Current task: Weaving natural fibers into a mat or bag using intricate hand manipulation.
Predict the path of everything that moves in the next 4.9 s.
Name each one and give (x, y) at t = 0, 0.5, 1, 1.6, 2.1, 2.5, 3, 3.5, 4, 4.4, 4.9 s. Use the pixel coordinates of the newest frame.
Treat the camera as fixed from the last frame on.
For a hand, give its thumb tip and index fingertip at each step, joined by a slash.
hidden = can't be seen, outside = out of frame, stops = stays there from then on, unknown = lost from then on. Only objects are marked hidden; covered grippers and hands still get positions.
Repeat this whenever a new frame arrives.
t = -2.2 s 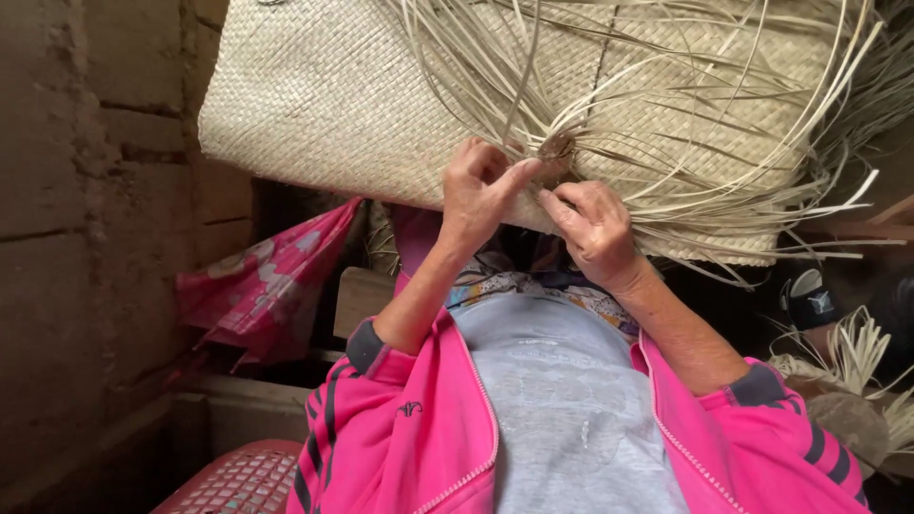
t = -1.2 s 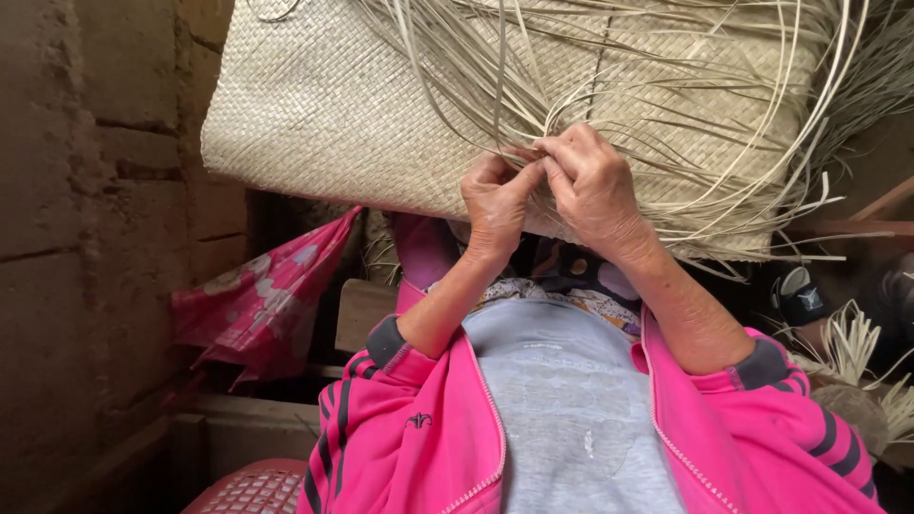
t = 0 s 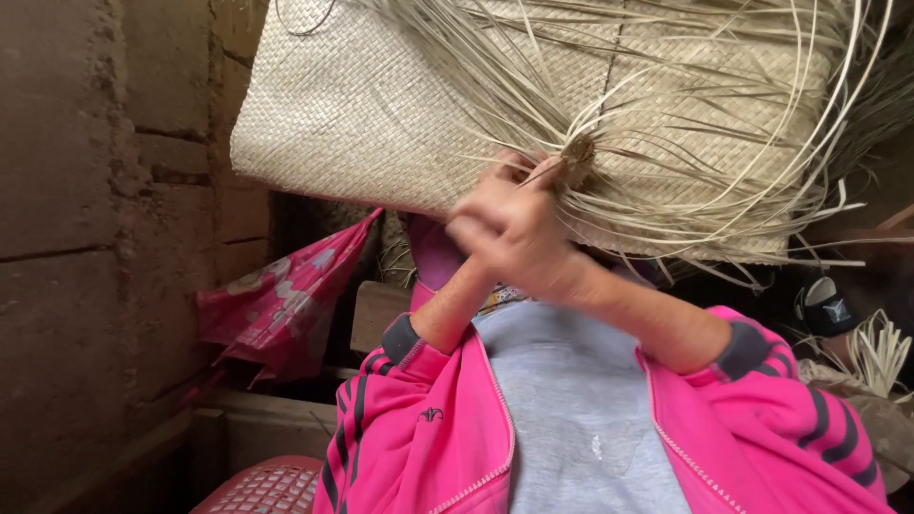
small woven straw piece with long loose strands: (574, 160) (570, 161) (570, 167) (558, 172) (559, 166) (552, 162) (558, 168) (568, 169) (566, 168) (567, 166) (557, 168)
left hand: (549, 164)/(544, 170) (552, 150)/(540, 167) (518, 182)/(504, 174) (535, 185)/(528, 178) (535, 178)/(530, 178) (527, 181)/(529, 182) (531, 178)/(534, 174) (538, 173)/(536, 181) (543, 181)/(541, 180) (539, 177)/(538, 177) (537, 176)/(539, 171)
right hand: (457, 216)/(455, 217) (539, 196)/(566, 178) (548, 198)/(563, 185) (543, 199)/(564, 153) (541, 190)/(559, 146) (513, 179)/(516, 175) (537, 200)/(545, 205) (558, 200)/(550, 190) (544, 194)/(546, 194) (548, 199)/(551, 193) (546, 166)/(524, 160)

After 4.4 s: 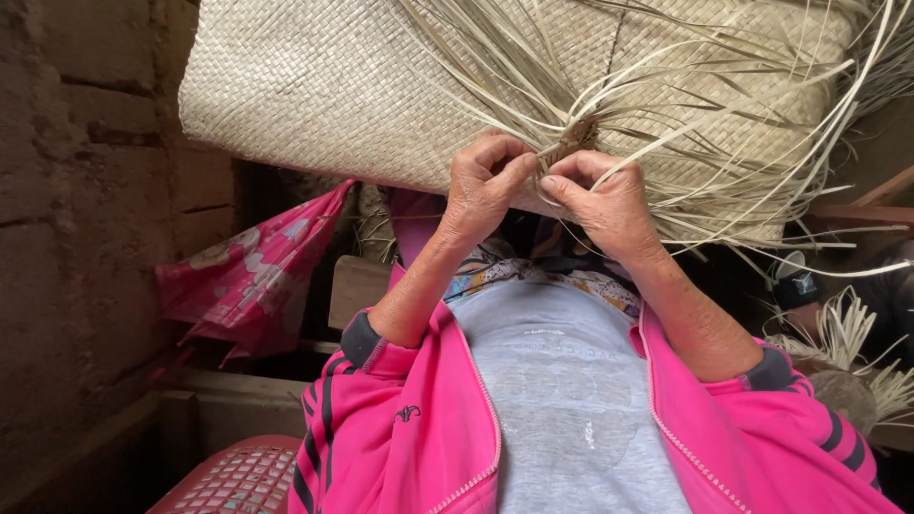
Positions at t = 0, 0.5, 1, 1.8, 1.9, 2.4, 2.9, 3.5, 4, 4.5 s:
small woven straw piece with long loose strands: (566, 143) (557, 145) (556, 147) (550, 147) (547, 146) (555, 147) (555, 150) (558, 145) (552, 149) (550, 150)
right hand: (543, 178)/(547, 172) (545, 144)/(521, 136) (529, 146)/(516, 140) (529, 138)/(533, 157) (519, 149)/(527, 159) (542, 199)/(538, 193) (558, 172)/(561, 167) (548, 181)/(550, 174) (553, 150)/(524, 136) (539, 145)/(519, 125)

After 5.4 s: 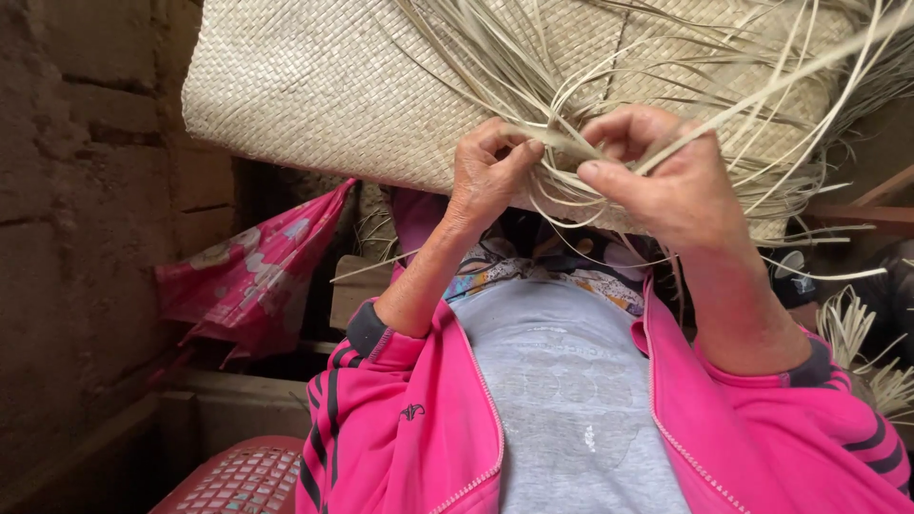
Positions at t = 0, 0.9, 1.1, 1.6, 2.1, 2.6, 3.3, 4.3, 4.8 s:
right hand: (572, 184)/(572, 172) (560, 165)/(545, 161) (562, 149)/(535, 136) (545, 141)/(526, 109) (543, 165)/(545, 157) (535, 171)/(539, 164) (549, 173)/(557, 177) (564, 147)/(546, 133) (536, 121)/(574, 142)

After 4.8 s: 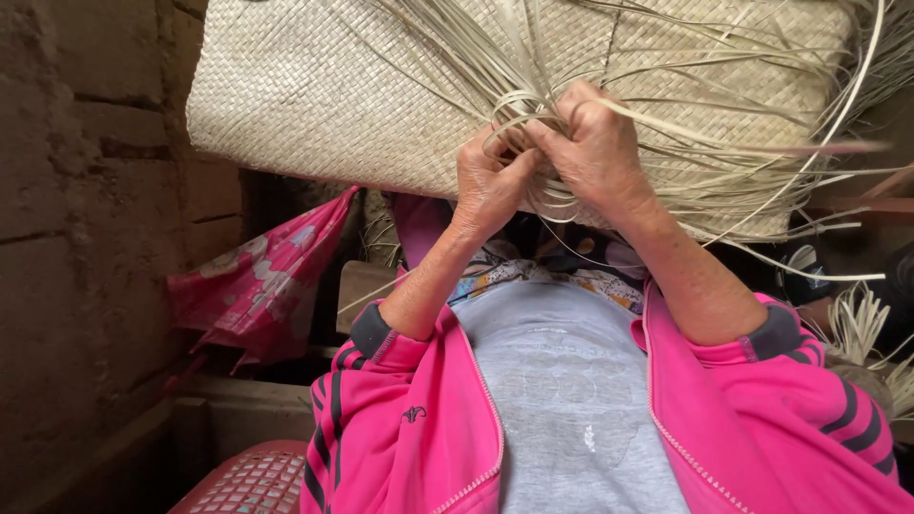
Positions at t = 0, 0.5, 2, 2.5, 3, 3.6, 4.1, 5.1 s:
small woven straw piece with long loose strands: (551, 151) (560, 153) (553, 151) (557, 146) (563, 146) (560, 148) (570, 144) (556, 146)
left hand: (540, 148)/(535, 149) (540, 142)/(536, 149) outside (513, 166)/(512, 148) (553, 147)/(539, 149) (549, 140)/(533, 136) (547, 132)/(524, 139) (520, 151)/(506, 162)
right hand: (530, 125)/(567, 145) (560, 181)/(575, 184) (579, 203)/(577, 208) (559, 192)/(573, 202) (564, 192)/(572, 203) (545, 140)/(536, 127) (460, 250)/(449, 245) (536, 176)/(557, 196)

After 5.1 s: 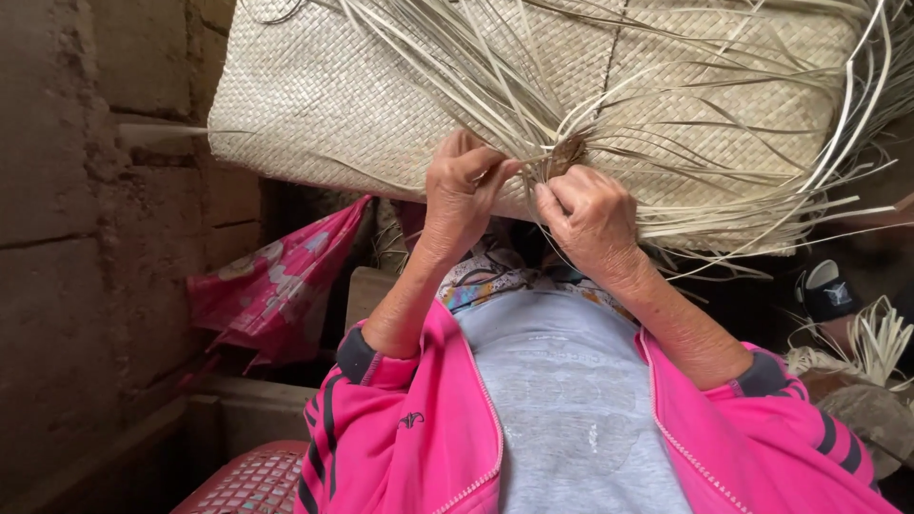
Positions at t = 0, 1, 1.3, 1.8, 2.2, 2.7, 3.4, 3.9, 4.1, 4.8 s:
left hand: (520, 161)/(507, 172) (532, 162)/(529, 164) (537, 163)/(534, 167) (538, 165)/(534, 172) (529, 168)/(527, 175) (526, 170)/(524, 178) (531, 157)/(511, 169) (527, 162)/(530, 160) stops
right hand: (538, 186)/(559, 205) (542, 245)/(536, 210) (533, 228)/(540, 177) (528, 236)/(548, 182) (647, 162)/(652, 142) (518, 165)/(526, 158) (521, 160)/(523, 162) (523, 173)/(534, 170) (538, 172)/(533, 172) (530, 162)/(531, 160)

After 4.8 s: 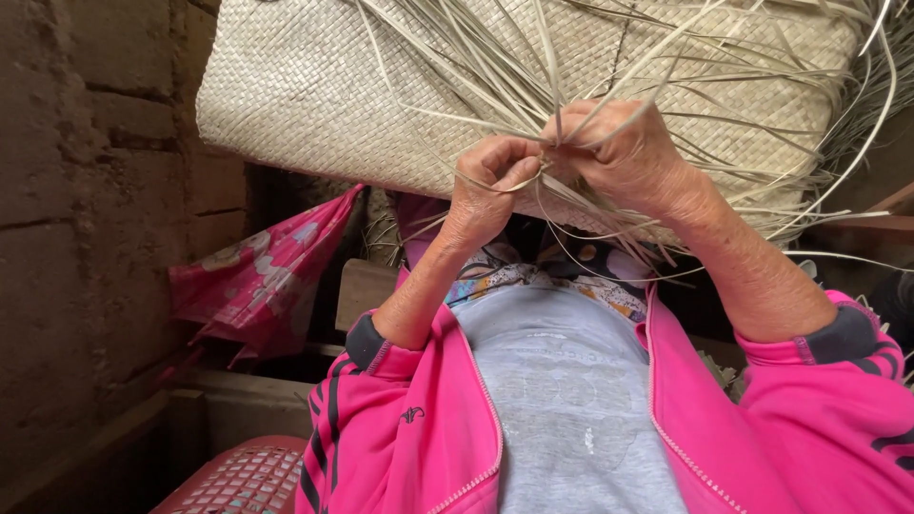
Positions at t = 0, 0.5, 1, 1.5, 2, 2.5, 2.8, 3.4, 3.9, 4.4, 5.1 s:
left hand: (539, 155)/(540, 151) (533, 160)/(521, 178) (540, 152)/(539, 150) (541, 147)/(541, 149) (548, 160)/(546, 154) (540, 156)/(546, 156) (543, 152)/(546, 156) (555, 153)/(552, 156) (550, 151)/(549, 152) (561, 157)/(556, 151) (559, 149)/(554, 152)
right hand: (537, 153)/(538, 151) (533, 140)/(543, 140) (552, 159)/(545, 159) (541, 169)/(544, 171) (542, 141)/(542, 144) (537, 160)/(555, 159) (558, 173)/(545, 167) (549, 123)/(553, 123) (560, 174)/(555, 172) (551, 142)/(547, 138) (552, 162)/(559, 160)

